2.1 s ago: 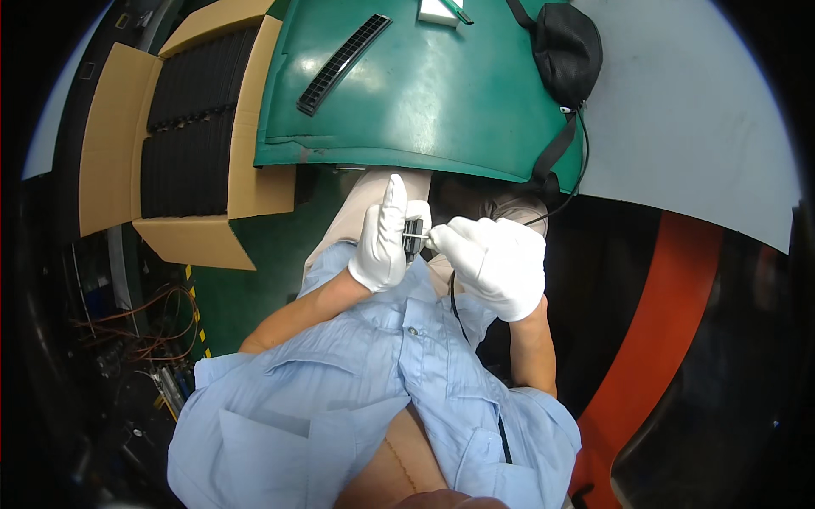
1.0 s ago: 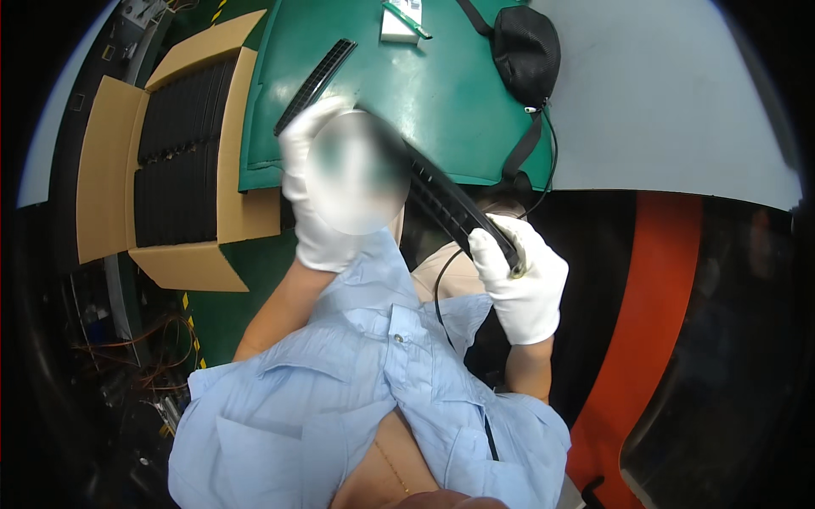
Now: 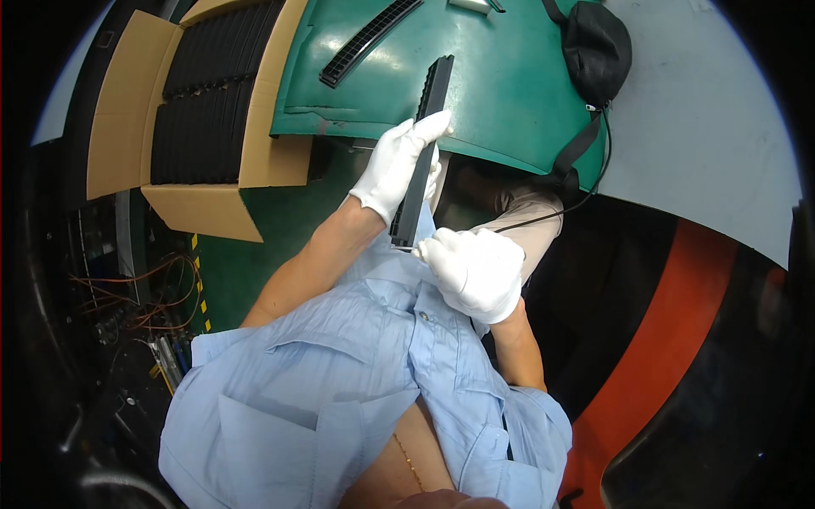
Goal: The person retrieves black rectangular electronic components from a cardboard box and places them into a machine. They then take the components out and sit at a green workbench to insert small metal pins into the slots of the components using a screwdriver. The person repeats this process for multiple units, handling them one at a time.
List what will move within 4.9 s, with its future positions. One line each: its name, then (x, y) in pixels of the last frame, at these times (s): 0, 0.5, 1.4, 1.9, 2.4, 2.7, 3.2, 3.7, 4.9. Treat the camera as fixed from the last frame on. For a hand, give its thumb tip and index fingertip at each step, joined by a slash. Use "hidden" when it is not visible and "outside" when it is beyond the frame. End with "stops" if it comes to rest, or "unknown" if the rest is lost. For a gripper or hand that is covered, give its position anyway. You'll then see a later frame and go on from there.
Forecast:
black plastic grille strip: (422, 153) (429, 177) (427, 230) (422, 197) (430, 214) (425, 226) (381, 195) (343, 144) (434, 111)
black plastic grille strip: (368, 37) (368, 37) (368, 37) (368, 37) (368, 37) (368, 37) (368, 37) (368, 37) (347, 55)
screwdriver-like tool with yellowish handle: (425, 253) (437, 226) (507, 163) (465, 194) (451, 236) (454, 233) (459, 127) (482, 57) (482, 57)
left hand: (442, 114)/(452, 136) (415, 129)/(428, 182) (405, 225)/(419, 220) (405, 134)/(425, 202) (414, 151)/(432, 217) (398, 155)/(432, 231) (337, 133)/(414, 174) (332, 91)/(340, 82) (352, 82)/(333, 51)
right hand: (430, 256)/(428, 248) (446, 233)/(440, 226) (502, 163)/(511, 151) (465, 195)/(470, 172) (467, 246)/(456, 231) (473, 242)/(461, 230) (464, 135)/(458, 125) (419, 91)/(423, 71) (433, 134)/(429, 141)

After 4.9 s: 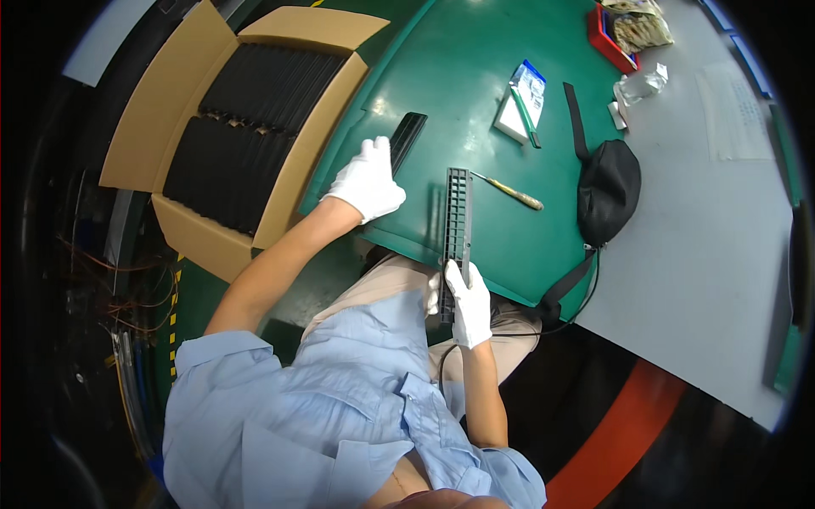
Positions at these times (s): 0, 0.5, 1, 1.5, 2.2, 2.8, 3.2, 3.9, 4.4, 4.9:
black plastic grille strip: (456, 242) (447, 237) (442, 244) (429, 241) (438, 211) (413, 190) (399, 190) (352, 208) (360, 202) (365, 203)
black plastic grille strip: (390, 155) (408, 206) (453, 211) (423, 231) (433, 209) (408, 190) (394, 189) (349, 207) (356, 201) (361, 202)
left hand: (388, 186)/(378, 146) (416, 218)/(419, 205) (421, 223)/(448, 199) (438, 244)/(460, 236) (262, 428)/(257, 425) (268, 424)/(261, 422) (265, 415)/(261, 423) (237, 415)/(240, 416) (231, 418)/(223, 415) (232, 420)/(234, 422)
right hand: (450, 264)/(444, 267) (445, 255)/(441, 254) (462, 252)/(435, 251) (436, 260)/(426, 255) (449, 208)/(436, 211) (405, 190)/(414, 186) (401, 195)/(407, 196) (350, 211)/(365, 215) (359, 208)/(374, 207) (365, 209)/(381, 209)

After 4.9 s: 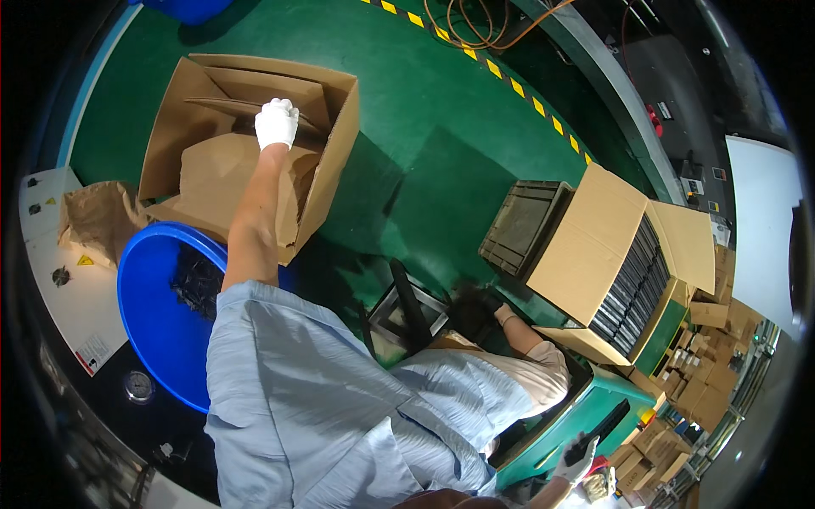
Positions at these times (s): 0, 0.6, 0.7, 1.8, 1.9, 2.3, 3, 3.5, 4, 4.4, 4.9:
black plastic grille strip: (597, 433) (598, 437) (598, 437) (563, 458) (561, 458) (556, 457) (571, 438) (595, 418) (598, 406) (628, 395) (635, 345)
black plastic grille strip: (597, 429) (598, 433) (598, 433) (565, 458) (563, 458) (558, 457) (572, 438) (596, 420) (599, 403) (630, 393) (637, 342)
flat cardboard sheet marked 2#: (255, 115) (257, 122) (256, 124) (637, 172) (627, 205) (621, 271) (634, 289) stops
left hand: (293, 109)/(288, 111) (278, 122)/(281, 122) (279, 122)/(280, 123) outside (645, 82)/(627, 71) (645, 196)/(637, 186) (620, 307)/(641, 287) (605, 393)/(611, 376) (590, 424)/(595, 404) (614, 390)/(617, 375) (628, 341)/(640, 333)
right hand: (599, 438)/(590, 435) (600, 442)/(591, 439) (599, 444)/(590, 440) (556, 464)/(553, 457) (555, 464)/(552, 456) (550, 464)/(545, 456) (565, 448)/(558, 442) (586, 427)/(579, 421) (576, 417)/(588, 420) (620, 412)/(636, 402) (636, 353)/(641, 343)

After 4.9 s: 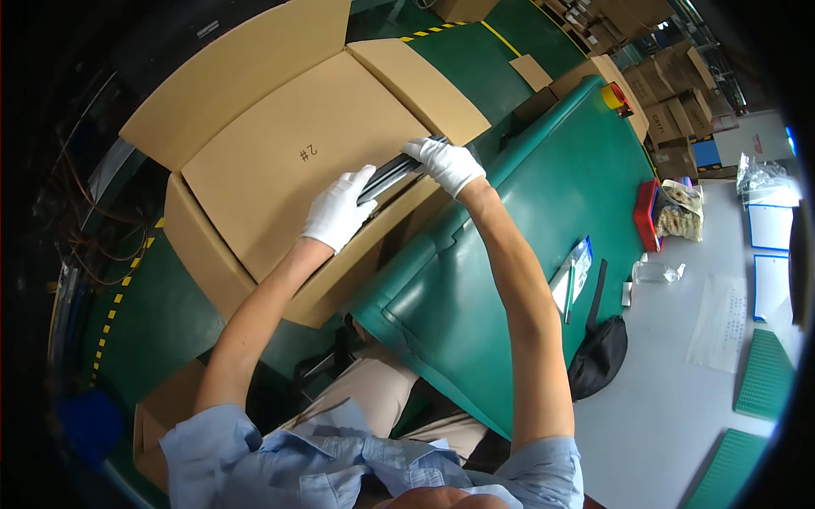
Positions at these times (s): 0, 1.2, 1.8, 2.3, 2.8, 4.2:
left hand: (369, 202)/(367, 168) (392, 201)/(384, 178) (389, 196)/(383, 174) (392, 199)/(383, 176) (400, 194)/(387, 168) (386, 187)/(380, 162)
right hand: (421, 166)/(404, 155) (448, 161)/(432, 142) (457, 155)/(448, 138) (444, 158)/(435, 147) (465, 156)/(461, 144) (440, 151)/(427, 133)

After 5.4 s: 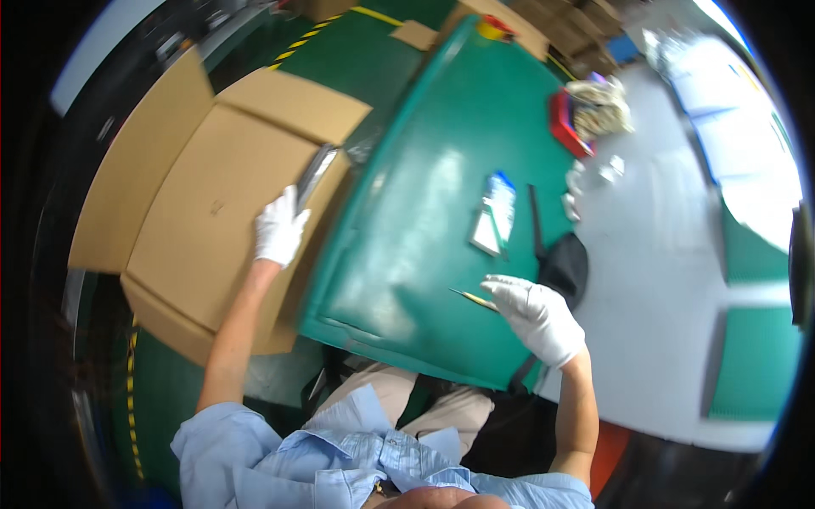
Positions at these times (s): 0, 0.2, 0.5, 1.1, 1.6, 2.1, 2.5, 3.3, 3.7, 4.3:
orange sliding machine door with window: hidden outside outside (652, 508) (691, 432) (734, 349) (743, 327) (732, 336) (658, 365) (713, 358)
thin black plastic sprue: hidden hidden hidden hidden hidden hidden (689, 478) (695, 506) hidden hidden
left hand: (305, 212)/(288, 187) (302, 211)/(286, 187) (302, 194)/(290, 173) (584, 372)/(596, 361) outside (651, 466)/(648, 466) (659, 447)/(650, 448) (656, 449)/(650, 452) (659, 440)/(662, 426) (659, 454)/(654, 458)
right hand: (504, 308)/(490, 290) (609, 430)/(627, 411) outside outside outside (679, 490)/(675, 485) (691, 483)/(691, 481) (690, 505)/outside outside outside

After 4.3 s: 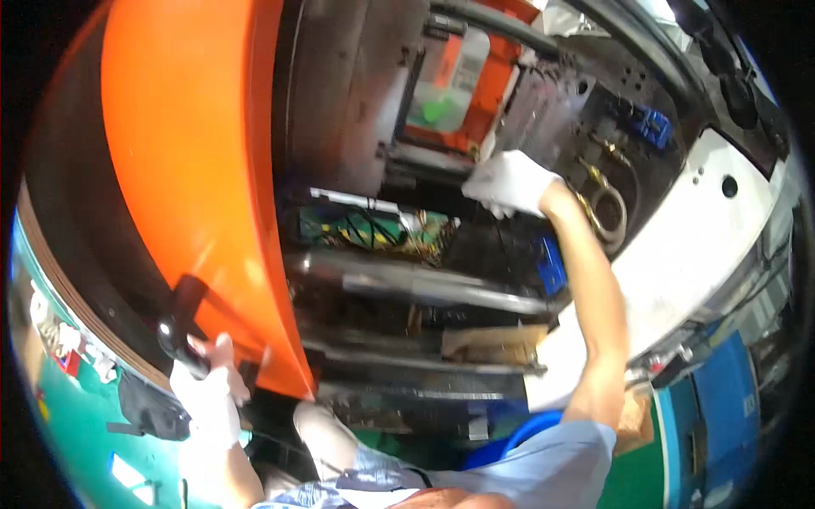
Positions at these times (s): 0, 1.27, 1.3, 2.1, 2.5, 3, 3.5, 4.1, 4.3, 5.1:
orange sliding machine door with window: (134, 204) (74, 318) (70, 322) (121, 202) (308, 183) (464, 266) (278, 412) (278, 412) (278, 412) hidden
black plastic grille strip: hidden (442, 112) (434, 111) (490, 146) (664, 377) (668, 471) (635, 502) (234, 454) outside outside
black plastic grille strip: (409, 95) (409, 95) (409, 95) (457, 135) (655, 372) (665, 451) (627, 499) (220, 501) outside outside
left hand: (212, 336)/(210, 364) (211, 339)/(213, 355) (212, 340)/(214, 355) (223, 356)/(223, 366) (421, 413)/(411, 400) (579, 406)/(569, 399) (602, 410)/(584, 393) outside/(203, 494) outside outside
right hand: (472, 198)/(478, 197) (421, 58)/(428, 64) (416, 58)/(425, 65) (469, 74)/(473, 93) (699, 290)/(691, 274) (729, 405)/(718, 375) (705, 448)/(688, 408) (213, 506)/(197, 451) outside (147, 491)/(142, 479)

